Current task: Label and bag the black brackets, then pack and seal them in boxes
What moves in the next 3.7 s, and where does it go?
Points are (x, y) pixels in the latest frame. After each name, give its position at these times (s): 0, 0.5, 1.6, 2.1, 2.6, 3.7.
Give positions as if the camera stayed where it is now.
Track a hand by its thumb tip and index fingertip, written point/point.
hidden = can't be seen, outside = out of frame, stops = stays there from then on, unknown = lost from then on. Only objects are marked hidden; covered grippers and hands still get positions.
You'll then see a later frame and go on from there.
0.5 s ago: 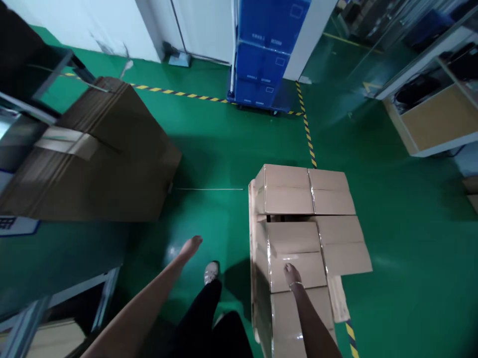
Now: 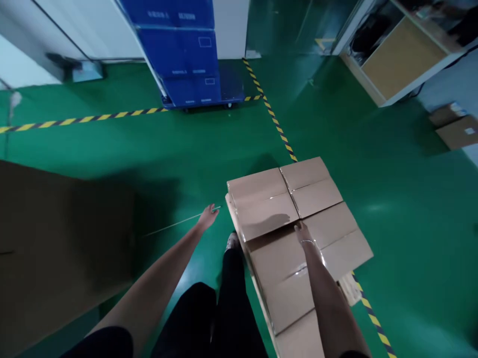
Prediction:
left hand: (221, 207)/(219, 203) (236, 182)/(234, 180) (235, 191)/(234, 188) (231, 189)/(228, 187) (245, 242)/(240, 244) (248, 273)/(244, 264)
right hand: (296, 221)/(300, 220) (292, 211)/(298, 211) (291, 212)/(296, 210) (230, 258)/(228, 256) (224, 308)/(221, 306) outside

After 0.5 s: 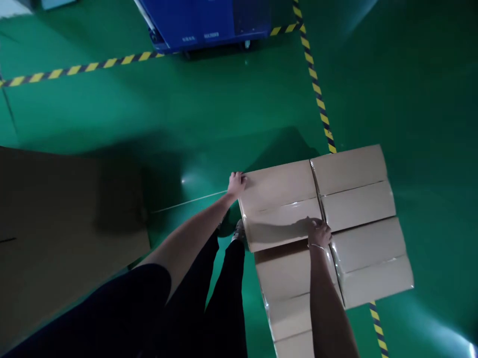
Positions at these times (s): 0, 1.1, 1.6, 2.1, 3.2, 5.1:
taped brown cardboard box: (282, 205) (280, 213) stops
left hand: (244, 179)/(243, 174) (242, 192)/(241, 186) (237, 191)/(234, 186) (248, 265)/(242, 264) (248, 311)/(245, 296) unknown
right hand: (314, 224)/(321, 223) (313, 227)/(320, 223) (230, 274)/(229, 270) (222, 321)/(219, 316) outside (261, 176)/(264, 176)

